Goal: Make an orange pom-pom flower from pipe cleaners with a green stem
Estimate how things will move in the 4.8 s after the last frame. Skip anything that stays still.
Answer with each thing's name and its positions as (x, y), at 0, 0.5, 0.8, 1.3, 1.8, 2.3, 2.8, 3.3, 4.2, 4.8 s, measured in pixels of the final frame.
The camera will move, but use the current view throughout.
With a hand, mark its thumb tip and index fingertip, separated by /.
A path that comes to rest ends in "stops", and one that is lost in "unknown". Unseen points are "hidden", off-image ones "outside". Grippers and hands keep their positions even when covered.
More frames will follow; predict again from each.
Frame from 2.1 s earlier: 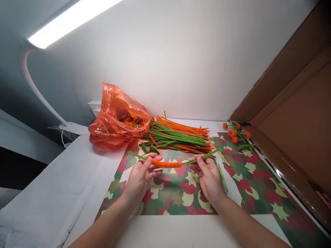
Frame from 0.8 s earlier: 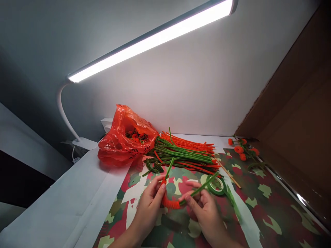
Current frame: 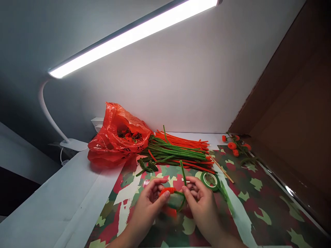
green pipe cleaner with orange coil: (164, 196) (166, 204) (167, 205) (160, 189) (159, 190) (161, 192) (164, 184) (166, 188) (170, 189) (168, 189)
left hand: (170, 191)/(168, 182) (174, 199)/(176, 201) (179, 203)/(179, 203) (167, 187)/(166, 185) (166, 188)/(166, 184) (170, 192)/(170, 188) (169, 190)/(166, 179) (170, 194)/(169, 182) (170, 193)/(170, 190) (171, 194)/(171, 190)
right hand: (182, 184)/(181, 180) (185, 185)/(184, 180) (185, 187)/(178, 180) (189, 193)/(178, 191) (191, 191)/(181, 190) (191, 192)/(181, 191) (189, 187)/(181, 184) (186, 189)/(180, 188) (189, 186)/(182, 191) (182, 193)/(180, 190)

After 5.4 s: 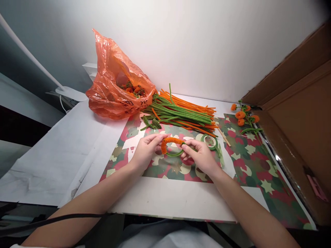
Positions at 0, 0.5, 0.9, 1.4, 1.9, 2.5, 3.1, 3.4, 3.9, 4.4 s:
green pipe cleaner with orange coil: (167, 141) (167, 138) (171, 140) (171, 140) (173, 143) (187, 137) (191, 143) (184, 144) (178, 160) (176, 161)
left hand: (166, 136)/(169, 137) (167, 137)/(167, 134) (170, 142)/(171, 137) (170, 142)/(169, 142) (170, 143)/(167, 152) (164, 137)/(154, 148) (157, 170)/(143, 174) (173, 155)/(175, 149) (182, 157)/(179, 164) (181, 160)/(177, 168)
right hand: (181, 145)/(180, 149) (186, 143)/(187, 142) (184, 145)/(185, 140) (183, 144)/(183, 142) (188, 141)/(190, 141) (205, 129)/(199, 135) (211, 128)/(202, 133) (203, 131)/(196, 138) (191, 136)/(184, 143) (193, 134)/(189, 142)

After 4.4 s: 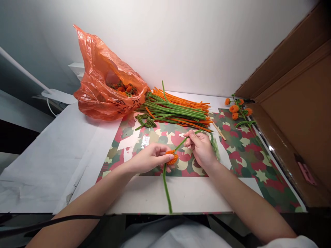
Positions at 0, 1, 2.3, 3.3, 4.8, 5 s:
green pipe cleaner with orange coil: (172, 158) (170, 156) (179, 148) (180, 153) (173, 149) (170, 146)
left hand: (177, 157)/(174, 164) (175, 153)/(171, 161) (177, 160)/(167, 174) (178, 156)/(178, 160) (176, 150)/(174, 155) (173, 147)/(170, 151)
right hand: (188, 130)/(185, 138) (202, 121)/(197, 127) (186, 133)/(183, 137) (183, 135)/(180, 140) (183, 135)/(181, 140) (176, 142)/(175, 141)

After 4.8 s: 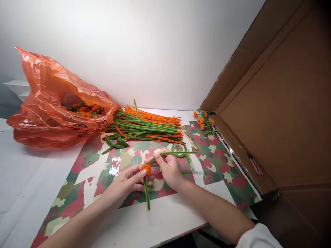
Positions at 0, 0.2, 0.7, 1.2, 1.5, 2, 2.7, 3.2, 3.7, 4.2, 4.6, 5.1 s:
green pipe cleaner with orange coil: (146, 170) (143, 168) (141, 173) (147, 163) (149, 165) (150, 165) (147, 174) (147, 179) (146, 180) (147, 178) (142, 172) (143, 171)
left hand: (149, 171)/(148, 176) (146, 168)/(144, 173) (145, 174)/(144, 175) (147, 171)/(140, 177) (147, 171)/(139, 180) (147, 173)/(139, 182) (148, 177)/(148, 175) (149, 187)/(147, 175) (149, 182)/(146, 183) (146, 172)/(147, 178) (142, 167)/(141, 172) (144, 171)/(142, 173)
right hand: (155, 154)/(154, 159) (148, 162)/(148, 161) (145, 166)/(145, 168) (153, 156)/(154, 160) (155, 155)/(155, 159) (156, 153)/(155, 158) (151, 163)/(149, 166) (148, 167)/(146, 172) (146, 169)/(148, 173) (146, 169)/(148, 173) (143, 176)/(145, 171) (145, 172)/(146, 172)

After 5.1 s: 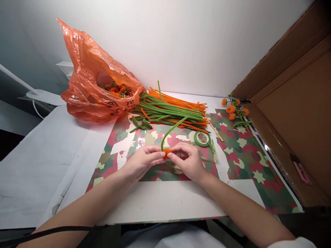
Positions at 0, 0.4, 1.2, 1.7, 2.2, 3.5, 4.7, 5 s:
left hand: (168, 153)/(166, 155) (166, 150)/(166, 155) (166, 155)/(159, 159) (164, 153)/(166, 154) (165, 151)/(166, 153) (166, 156)/(168, 149) (168, 150)/(168, 152) (168, 152)/(167, 156)

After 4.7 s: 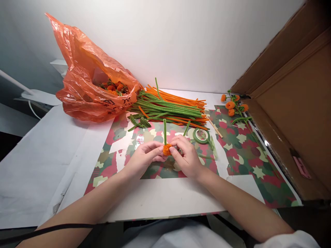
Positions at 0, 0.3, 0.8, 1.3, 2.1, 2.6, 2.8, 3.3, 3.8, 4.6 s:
left hand: (166, 147)/(166, 149) (167, 150)/(166, 153) (168, 152)/(167, 153) (163, 145)/(159, 144) (161, 142)/(156, 146) (160, 141)/(155, 145) (161, 142)/(156, 146) (160, 140)/(157, 146) (162, 145)/(166, 150) (162, 145)/(161, 151)
right hand: (171, 147)/(168, 151) (170, 149)/(169, 153) (169, 150)/(170, 153) (171, 147)/(170, 144) (168, 148)/(169, 146) (169, 147)/(171, 147) (169, 147)/(171, 147) (169, 146)/(170, 147) (174, 150)/(176, 152) (172, 154)/(174, 154)

